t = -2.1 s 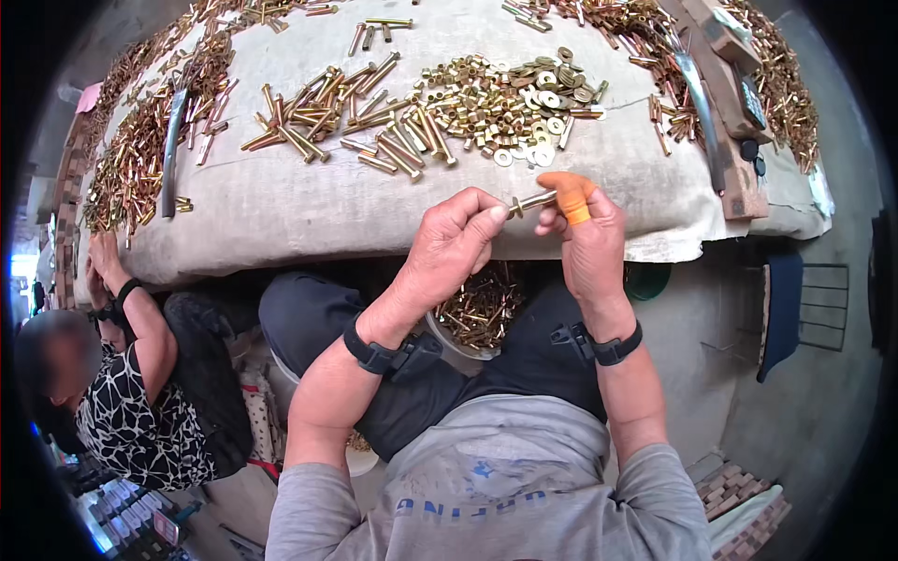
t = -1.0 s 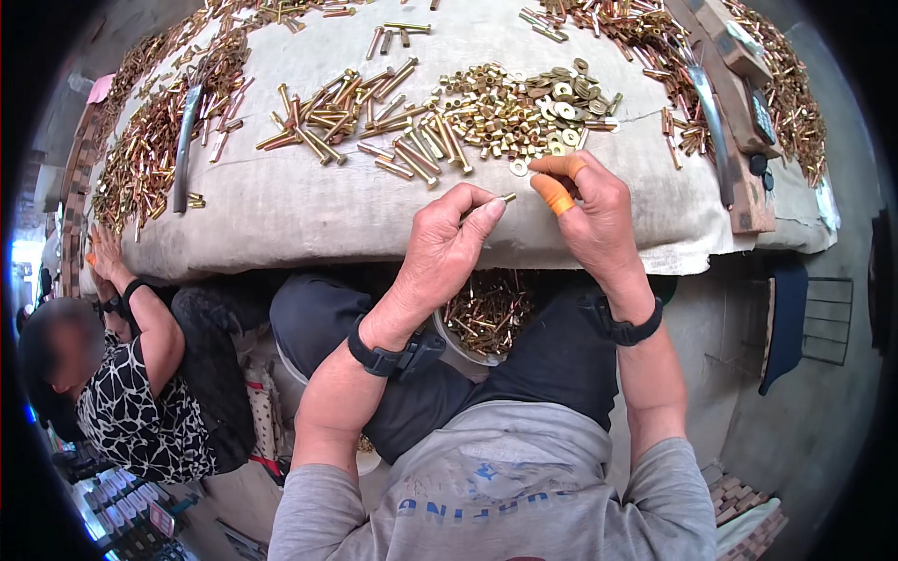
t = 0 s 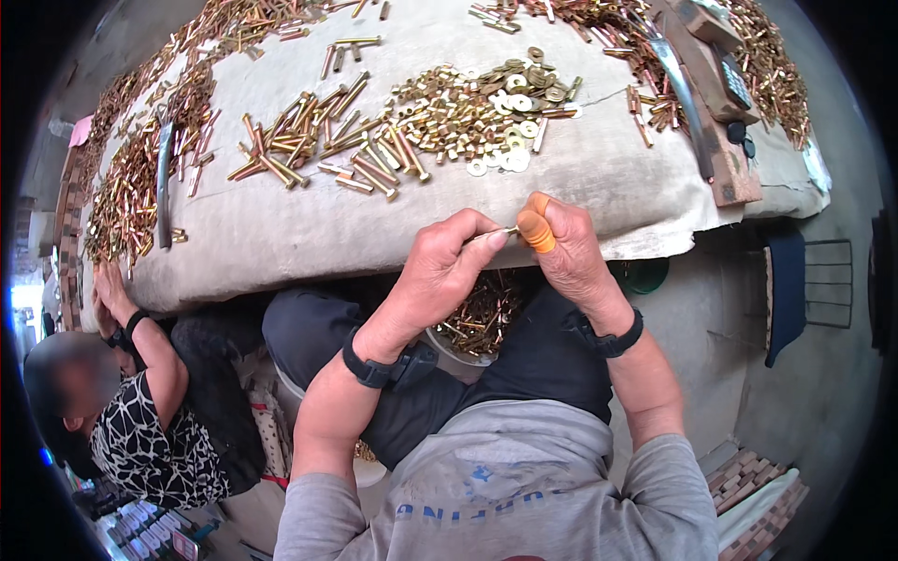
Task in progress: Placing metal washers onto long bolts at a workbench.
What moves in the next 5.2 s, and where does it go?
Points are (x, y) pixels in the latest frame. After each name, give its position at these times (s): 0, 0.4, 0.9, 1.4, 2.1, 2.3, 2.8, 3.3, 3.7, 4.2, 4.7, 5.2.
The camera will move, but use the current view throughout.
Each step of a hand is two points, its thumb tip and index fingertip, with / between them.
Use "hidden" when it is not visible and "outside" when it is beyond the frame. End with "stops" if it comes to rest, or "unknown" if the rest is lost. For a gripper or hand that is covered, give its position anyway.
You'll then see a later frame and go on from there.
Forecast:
long brass bolt: (505, 233) (485, 227) (463, 203) (481, 228) (476, 234) (486, 248) (469, 248) hidden hidden hidden hidden hidden
long brass bolt: hidden hidden hidden hidden hidden hidden hidden hidden hidden (353, 176) (365, 204) (448, 208)
short metal sleeve: hidden hidden hidden hidden hidden hidden hidden hidden (438, 185) (504, 191) (527, 150) (536, 169)
small brass nut: (518, 230) (502, 220) (475, 194) (491, 224) (485, 231) hidden hidden hidden hidden hidden hidden hidden
left hand: (501, 236)/(496, 241) (488, 240)/(486, 236) (462, 214)/(459, 205) (468, 233)/(466, 240) (464, 241)/(465, 254) (477, 254)/(477, 257) (468, 261)/(464, 247) (341, 218)/(339, 216) (384, 196)/(373, 182) (374, 214)/(363, 206) (356, 220)/(353, 191) (440, 218)/(452, 209)
right hand: (513, 221)/(522, 226) (520, 249)/(512, 303) (557, 218)/(494, 212) (546, 222)/(507, 206) (493, 236)/(494, 232) (496, 238)/(500, 246) (491, 241)/(492, 255) (361, 188)/(374, 176) (449, 198)/(460, 194) (494, 200)/(501, 193) (517, 164)/(530, 151) (522, 186)/(521, 171)

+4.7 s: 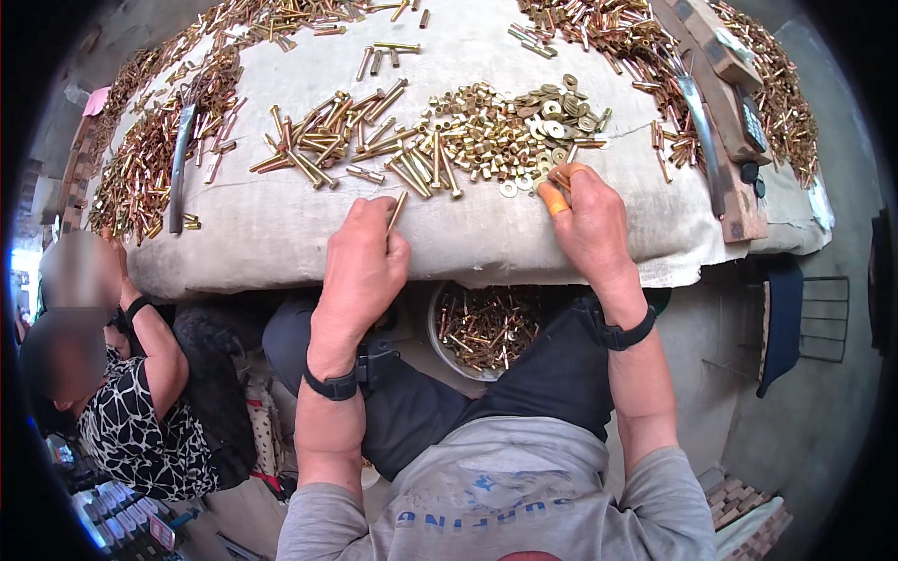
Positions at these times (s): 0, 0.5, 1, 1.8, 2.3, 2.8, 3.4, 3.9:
long brass bolt: (397, 212) (482, 225) (522, 239) (525, 245) (505, 235) (507, 227) (521, 247) (521, 260)
flat metal washer: hidden (546, 211) (533, 237) (516, 246) hidden hidden hidden hidden
short metal sleeve: (560, 177) (568, 197) (558, 218) (536, 244) hidden hidden hidden hidden
small brass nut: hidden hidden hidden hidden hidden (537, 193) (529, 244) (539, 259)
left hand: (387, 227)/(387, 197) (475, 235)/(485, 226) (512, 241)/(522, 250) (505, 249)/(510, 255) (492, 220)/(512, 223) (505, 229)/(507, 237) (517, 251)/(511, 257) (517, 266)/(515, 261)
right hand: (549, 189)/(562, 178) (554, 212)/(554, 197) (545, 227)/(528, 214) (540, 254)/(530, 224) (543, 184)/(552, 178) (547, 202)/(545, 187) (532, 242)/(528, 244) (546, 244)/(533, 268)

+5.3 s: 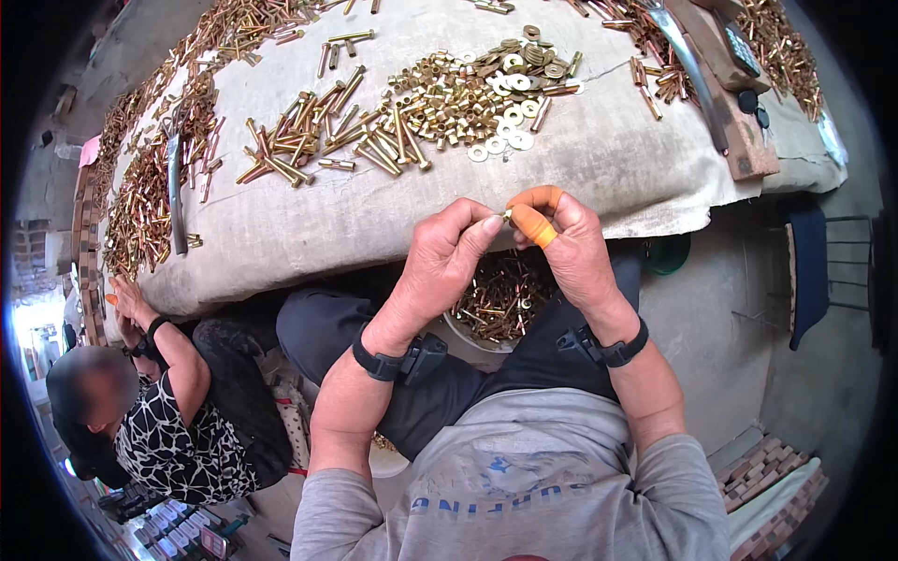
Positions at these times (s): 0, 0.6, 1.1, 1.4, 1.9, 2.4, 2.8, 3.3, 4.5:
long brass bolt: hidden hidden hidden hidden (395, 141) (452, 148) (500, 180) (499, 189) (505, 183)
long brass bolt: hidden hidden hidden hidden (382, 144) (437, 156) (464, 181) (461, 181) (446, 182)
flat metal washer: hidden hidden hidden hidden hidden hidden (543, 147) (511, 179) (493, 186)
short metal sleeve: (540, 115) (540, 115) (540, 115) (541, 118) (543, 122) (544, 126) (564, 133) (531, 154) (517, 178)
left hand: (494, 219)/(495, 229) (506, 237)/(502, 234) (433, 145)/(401, 139) (406, 169)/(392, 156) (386, 169)/(380, 168) (443, 168)/(453, 177) (483, 189)/(485, 194) (480, 192)/(488, 197) (475, 189)/(482, 189)
right hand: (519, 210)/(513, 205) (520, 222)/(518, 227) (546, 125)/(540, 100) (546, 130)/(549, 121) (542, 120)/(555, 113) (533, 136)/(542, 128) (550, 144)/(543, 135) (523, 172)/(501, 162) (536, 170)/(515, 162)

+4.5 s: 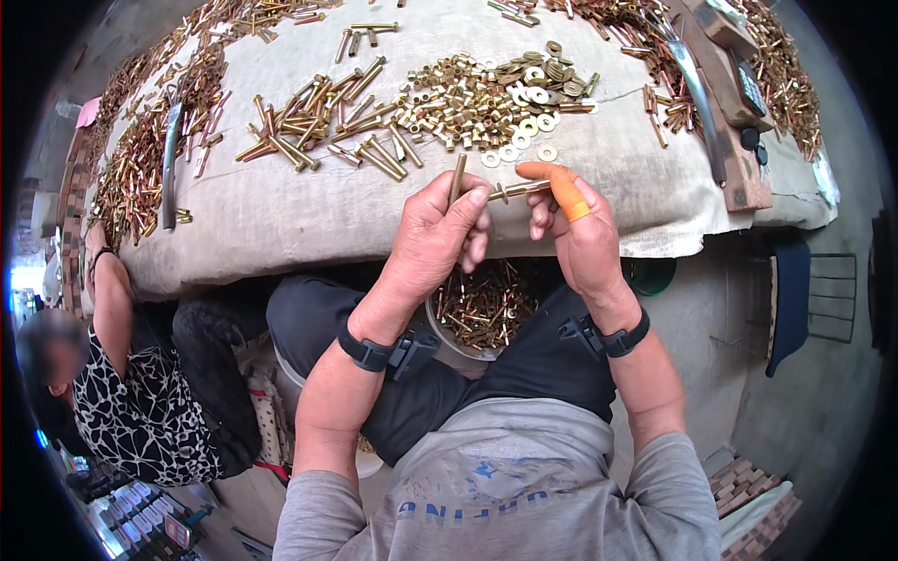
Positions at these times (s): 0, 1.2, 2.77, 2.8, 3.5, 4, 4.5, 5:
long brass bolt: (514, 191) (483, 181) (505, 199) (505, 199) (515, 216) (521, 224) (525, 227) (533, 231)
long brass bolt: (456, 184) (449, 181) (473, 195) (473, 195) (479, 206) (489, 217) (487, 216) (492, 239)
small brass nut: hidden (511, 146) (515, 194) (515, 194) (525, 213) (531, 218) (538, 224) (547, 227)
left hand: (485, 194)/(490, 194) (475, 185)/(483, 179) (498, 204)/(500, 207) (498, 205)/(501, 208) (504, 215)/(508, 224) (515, 226)/(516, 225) (515, 229)/(515, 232) (518, 240)/(520, 229)
right hand: (547, 181)/(525, 172) (519, 152)/(513, 139) (539, 191)/(536, 177) (539, 193)/(536, 178) (534, 214)/(528, 205) (537, 223)/(533, 215) (539, 228)/(535, 222) (557, 212)/(541, 251)

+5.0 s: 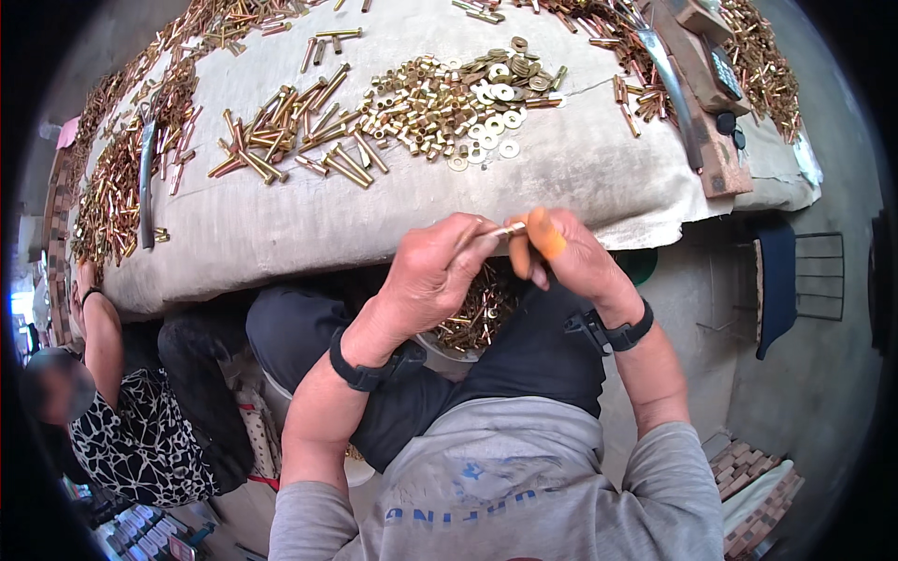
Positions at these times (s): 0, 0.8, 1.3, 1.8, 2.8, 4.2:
long brass bolt: (504, 230) (512, 226) (509, 220) (510, 216) (521, 236) hidden
long brass bolt: (462, 241) (478, 225) (476, 208) (471, 201) (494, 241) (458, 171)
short metal sleeve: (543, 104) (543, 104) (543, 104) (543, 104) (543, 104) (508, 133)
left hand: (488, 241)/(490, 230) (491, 239)/(498, 221) (498, 221)/(495, 232) (498, 209)/(502, 225) (499, 242)/(509, 233) (456, 183)/(462, 180)
right hand: (526, 209)/(514, 250) (541, 213)/(485, 208) (529, 214)/(519, 204) (520, 223)/(517, 201) (531, 227)/(527, 250) (500, 140)/(511, 129)

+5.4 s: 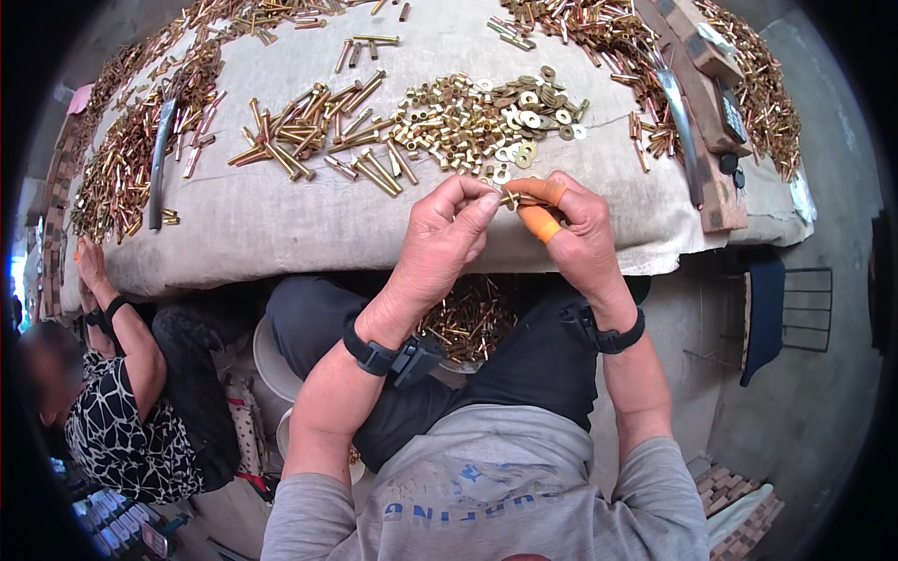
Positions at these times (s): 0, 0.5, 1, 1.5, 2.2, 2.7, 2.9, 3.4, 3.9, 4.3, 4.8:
long brass bolt: (502, 199) (513, 207) (494, 195) (503, 204) (522, 231) (494, 193) (518, 220) (486, 198) (510, 235) (508, 238) hidden
small brass nut: hidden hidden (501, 157) (515, 206) (537, 227) (507, 187) (529, 212) (495, 193) (517, 234) hidden hidden
left hand: (491, 198)/(495, 200) (490, 203)/(493, 211) (481, 190)/(495, 197) (494, 210)/(494, 217) (514, 237)/(512, 233) (492, 206)/(489, 200) (508, 233)/(505, 218) (482, 204)/(480, 205) (505, 238)/(502, 245) (500, 244)/(499, 242) (366, 187)/(387, 159)
right hand: (531, 213)/(513, 189) (533, 215)/(525, 194) (512, 168)/(516, 156) (527, 211)/(518, 196) (537, 204)/(526, 222) (541, 214)/(488, 248) (546, 202)/(486, 201) (574, 227)/(515, 209) (524, 226)/(517, 229) (518, 236)/(518, 235) (515, 240)/(500, 243)

